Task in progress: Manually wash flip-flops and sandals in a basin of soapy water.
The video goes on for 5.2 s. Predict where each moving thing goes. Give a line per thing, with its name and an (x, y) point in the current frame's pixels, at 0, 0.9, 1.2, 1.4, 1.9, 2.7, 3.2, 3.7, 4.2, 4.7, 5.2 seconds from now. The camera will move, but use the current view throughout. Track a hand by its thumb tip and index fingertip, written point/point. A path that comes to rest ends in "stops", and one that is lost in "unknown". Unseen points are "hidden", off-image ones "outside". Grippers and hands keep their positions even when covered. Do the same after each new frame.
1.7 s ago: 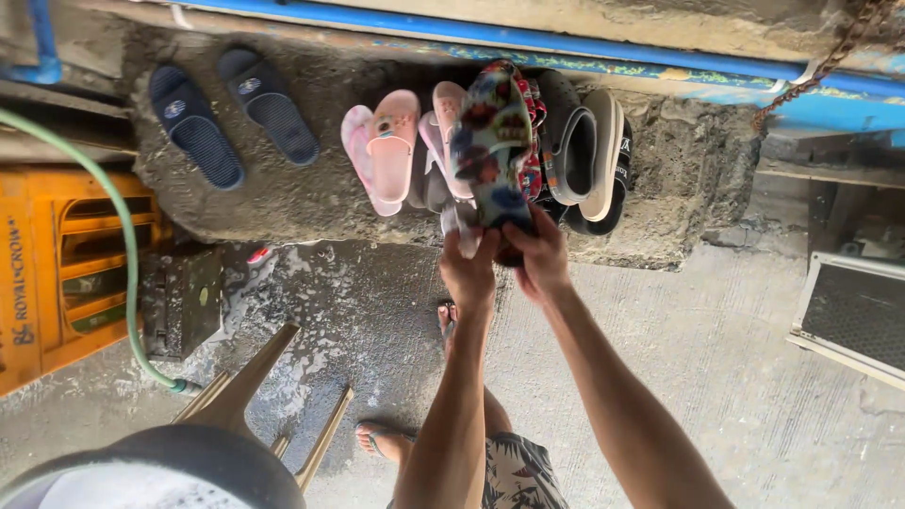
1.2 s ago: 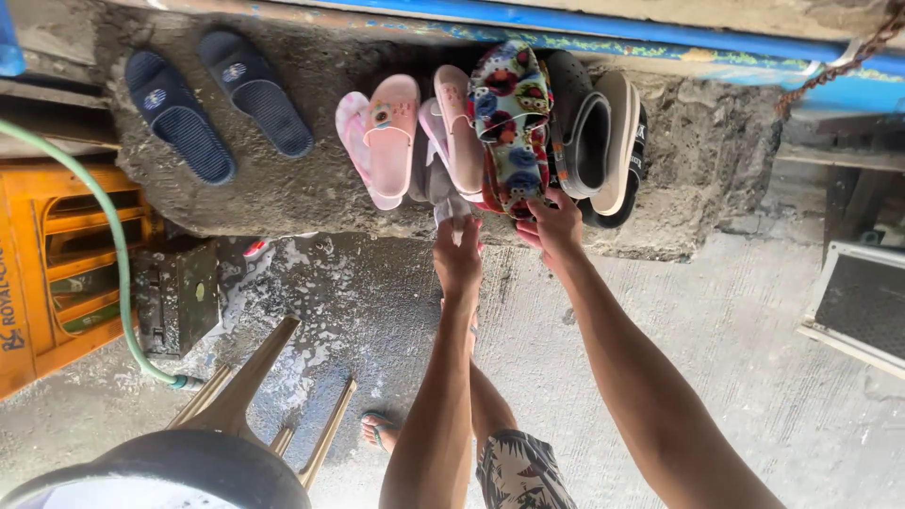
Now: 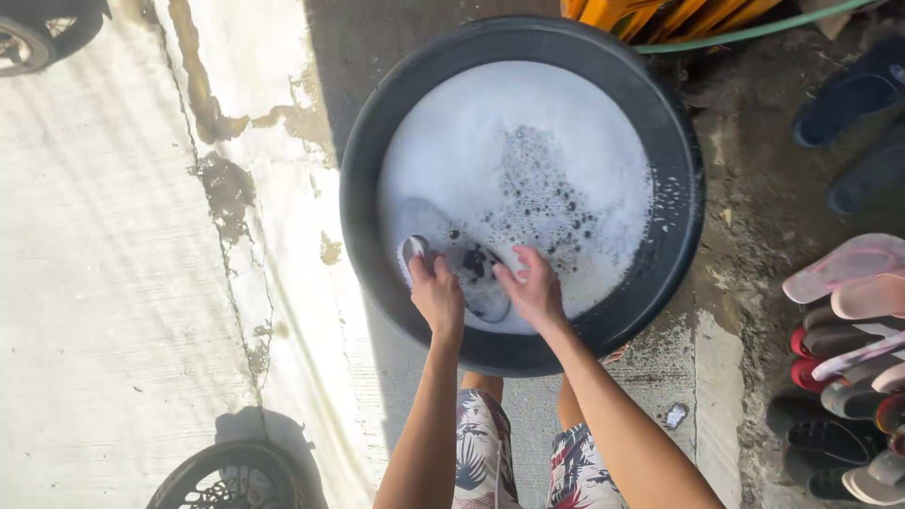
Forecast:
multicolored patterned slide sandal: (464, 269) (509, 235) (551, 227) (565, 234) (621, 226) (629, 217) (645, 214) (663, 225) (659, 250) (656, 244) (652, 222)
white scrub brush: (414, 254) (446, 220) (486, 224) (520, 227) (565, 217) (543, 240) (585, 230) (624, 227) (666, 206) (642, 232) (595, 259)
left hand: (439, 256)/(430, 254) (456, 229)/(447, 219) (528, 250)/(506, 215) (544, 230)/(532, 222) (585, 219)/(574, 223) (552, 243)/(561, 249) (581, 231)/(599, 243) (626, 204)/(629, 220) (660, 196)/(657, 209) (640, 202)/(633, 214) (605, 254)/(602, 263)
right hand: (496, 268)/(515, 248) (550, 263)/(550, 229) (600, 202)/(606, 210) (609, 183)/(572, 184) (633, 220)/(658, 200) (645, 189)/(622, 169) (682, 189)/(626, 165) (684, 194)/(618, 189) (672, 216)/(624, 206) (671, 212)/(631, 194) (681, 200)/(647, 171)

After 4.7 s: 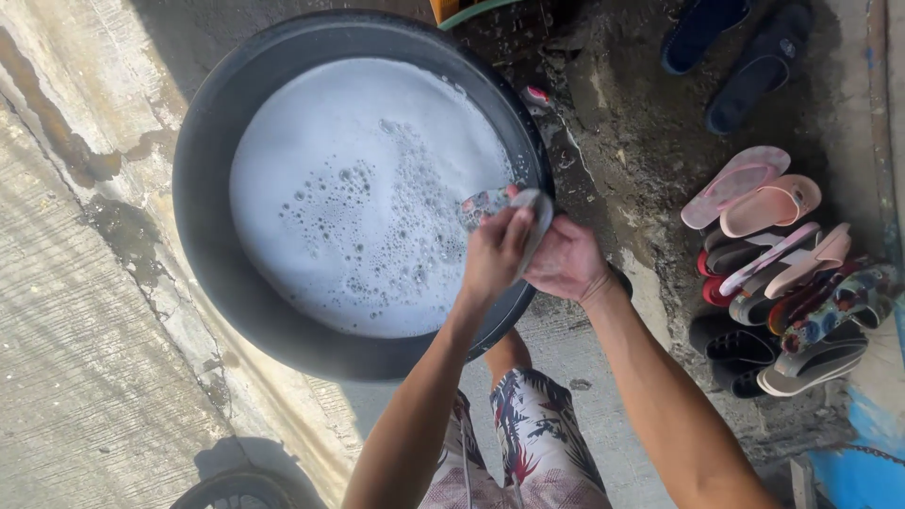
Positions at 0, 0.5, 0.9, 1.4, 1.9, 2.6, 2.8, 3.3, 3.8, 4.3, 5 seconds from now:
multicolored patterned slide sandal: (537, 240) (531, 220) (530, 238) (568, 233) (574, 234) (554, 244) (549, 248) (557, 257) (554, 255) (544, 256) (537, 252)
white scrub brush: (527, 229) (487, 257) (503, 227) (404, 253) (547, 188) (532, 188) (487, 265) (544, 207) (523, 244) (492, 289) (482, 277)
left hand: (521, 201)/(522, 211) (494, 252)/(496, 260) (530, 242)/(520, 229) (405, 250)/(413, 259) (534, 192)/(538, 201) (525, 165)/(527, 189) (489, 232)/(496, 251) (544, 182)/(543, 201) (522, 227)/(521, 247) (494, 262)/(496, 269) (475, 241)/(485, 258)
right hand: (551, 209)/(513, 193) (556, 197)/(526, 171) (528, 213)/(499, 187) (584, 191)/(533, 172) (576, 188)/(548, 196) (549, 214)/(512, 207) (544, 215)/(495, 213) (555, 220)/(530, 233) (545, 214)/(498, 215) (532, 216)/(482, 211) (534, 210)/(482, 209)

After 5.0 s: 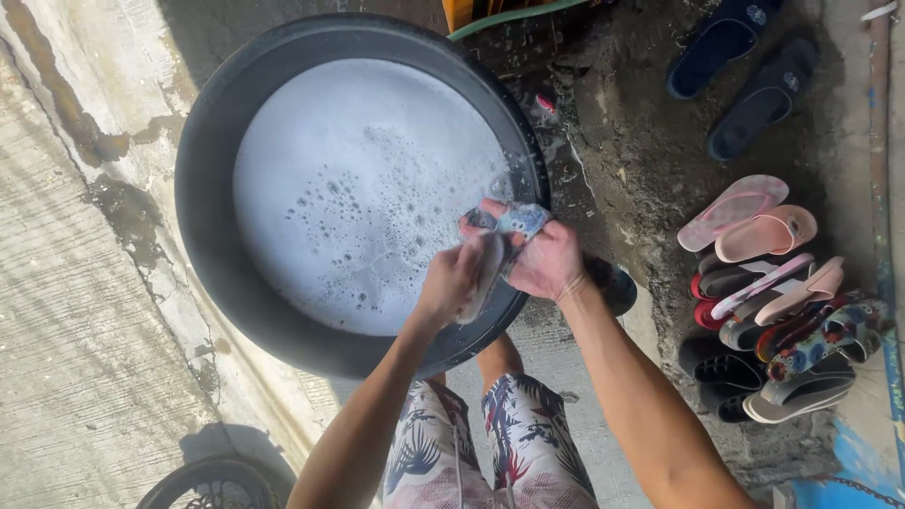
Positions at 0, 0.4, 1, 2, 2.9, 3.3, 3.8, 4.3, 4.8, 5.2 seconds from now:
white scrub brush: (481, 274) (479, 280) (451, 272) (498, 225) (500, 228) (423, 227) (539, 201) (533, 238) (548, 177) (537, 200)
left hand: (475, 238)/(484, 255) (476, 245)/(481, 257) (460, 268)/(467, 301) (530, 242)/(523, 234) (538, 252)/(518, 242) (434, 227)/(443, 225) (534, 201)/(540, 217) (541, 225)/(539, 238) (549, 167)/(546, 187) (535, 176)/(532, 186)
right hand: (536, 209)/(484, 206) (536, 214)/(488, 209) (557, 216)/(520, 196) (532, 220)/(573, 215) (549, 202)/(578, 224) (575, 199)/(583, 216) (576, 198)/(583, 216) (571, 196)/(573, 213) (573, 205)/(573, 217) (569, 203)/(569, 216)

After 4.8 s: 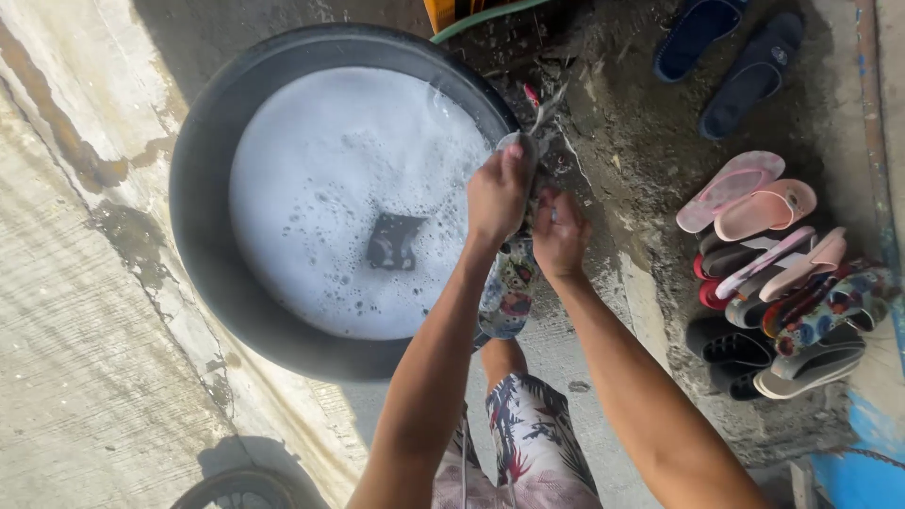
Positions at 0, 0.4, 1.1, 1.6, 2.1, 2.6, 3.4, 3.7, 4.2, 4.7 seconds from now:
multicolored patterned slide sandal: (515, 254) (509, 248) (517, 252) (514, 247) (530, 242) (531, 245) (550, 240) (550, 239) (542, 235) (541, 243)
white scrub brush: (515, 167) (507, 190) (520, 201) (477, 286) (481, 262) (406, 243) (528, 176) (521, 168) (513, 168) (526, 190)
left hand: (514, 157)/(515, 176) (501, 166)/(502, 177) (514, 198)/(520, 204) (479, 271)/(485, 295) (502, 274)/(499, 274) (417, 240)/(427, 248) (571, 203)/(562, 191) (542, 175)/(551, 184) (523, 154)/(512, 163) (532, 169)/(538, 169)
right hand: (543, 193)/(545, 205) (539, 191)/(541, 204) (547, 193)/(548, 201) (544, 200)/(554, 215) (497, 265)/(529, 242) (510, 261)/(527, 223) (522, 267)/(528, 236) (522, 261)/(526, 240) (520, 263)/(524, 243) (517, 269)/(523, 250)

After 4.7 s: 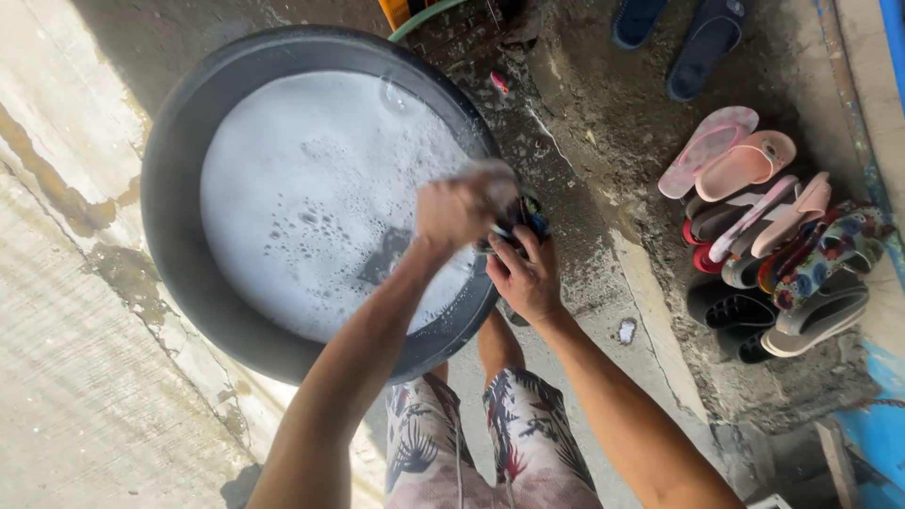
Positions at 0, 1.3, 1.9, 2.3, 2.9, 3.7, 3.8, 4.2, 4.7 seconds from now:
multicolored patterned slide sandal: (513, 233) (494, 229) (388, 250) (412, 223) (517, 200) (528, 198) (521, 203) stops
white scrub brush: (485, 184) (468, 211) (346, 224) (337, 195) (472, 181) (495, 140) (491, 144) (492, 118) (501, 136)
left hand: (486, 162)/(494, 160) (497, 217)/(491, 206) (342, 210)/(339, 217) (345, 179)/(338, 205) (475, 161)/(475, 155) (496, 164)/(521, 153) (485, 132)/(483, 132) stops
right hand: (494, 262)/(495, 243) (478, 255)/(474, 235) (383, 265)/(368, 239) (420, 259)/(408, 239) (493, 230)/(500, 201) (502, 229)/(511, 201) (501, 230)/(511, 204) (497, 230)/(505, 205) (499, 233)/(503, 206)

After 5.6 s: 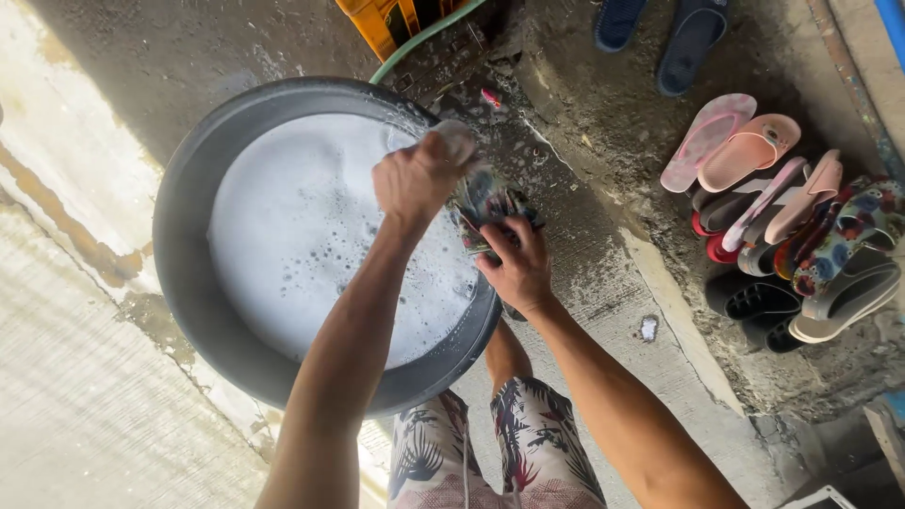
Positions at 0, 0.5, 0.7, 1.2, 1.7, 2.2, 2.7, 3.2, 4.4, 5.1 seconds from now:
multicolored patterned slide sandal: (495, 223) (495, 219) (496, 214) (497, 221) (510, 229) (504, 225) (505, 238) (503, 229) (418, 243) (409, 258)
white scrub brush: (447, 146) (439, 155) (443, 153) (423, 146) (468, 159) (443, 143) (476, 207) (472, 191) (360, 229) (322, 255)
left hand: (461, 154)/(458, 166) (450, 159)/(448, 154) (440, 170)/(448, 171) (426, 161)/(432, 168) (467, 156)/(457, 177) (446, 140)/(452, 164) (479, 179)/(484, 181) (480, 186)/(478, 178) (359, 213)/(359, 247) (352, 261)/(330, 263)
right hand: (485, 252)/(484, 227) (483, 250)/(482, 231) (481, 252)/(481, 232) (481, 253)/(488, 230) (483, 235)/(508, 220) (486, 223)/(499, 229) (478, 233)/(492, 232) (469, 251)/(490, 221) (411, 273)/(423, 244) (421, 281)/(406, 280)

